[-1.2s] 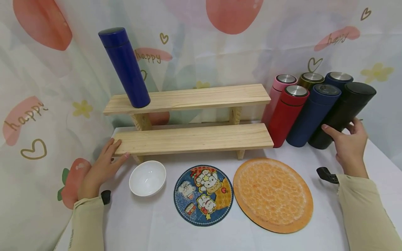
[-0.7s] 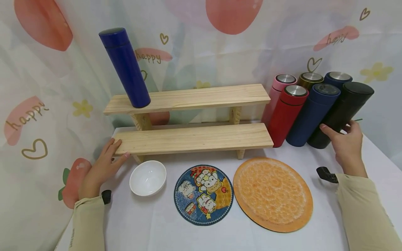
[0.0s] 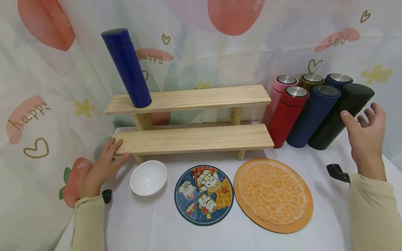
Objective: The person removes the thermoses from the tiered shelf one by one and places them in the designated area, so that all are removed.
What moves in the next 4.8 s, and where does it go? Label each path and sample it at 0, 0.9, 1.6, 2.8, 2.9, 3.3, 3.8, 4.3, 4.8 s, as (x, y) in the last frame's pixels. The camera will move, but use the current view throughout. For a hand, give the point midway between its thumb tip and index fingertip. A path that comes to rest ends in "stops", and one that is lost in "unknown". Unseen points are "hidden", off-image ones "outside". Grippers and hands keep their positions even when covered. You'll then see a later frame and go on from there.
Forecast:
right hand: (364, 108) (372, 93) (329, 96) (276, 106) (269, 106) (241, 110) (219, 109) (193, 105) (173, 100)

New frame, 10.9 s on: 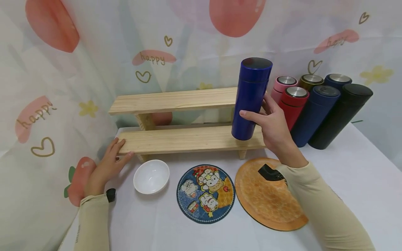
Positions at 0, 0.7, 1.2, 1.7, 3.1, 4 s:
glossy royal blue thermos: (250, 99) (275, 101) (295, 107) (308, 114) (297, 132) (298, 132)
right hand: (255, 98) (278, 102) (298, 106) (312, 113) (301, 129) (303, 132)

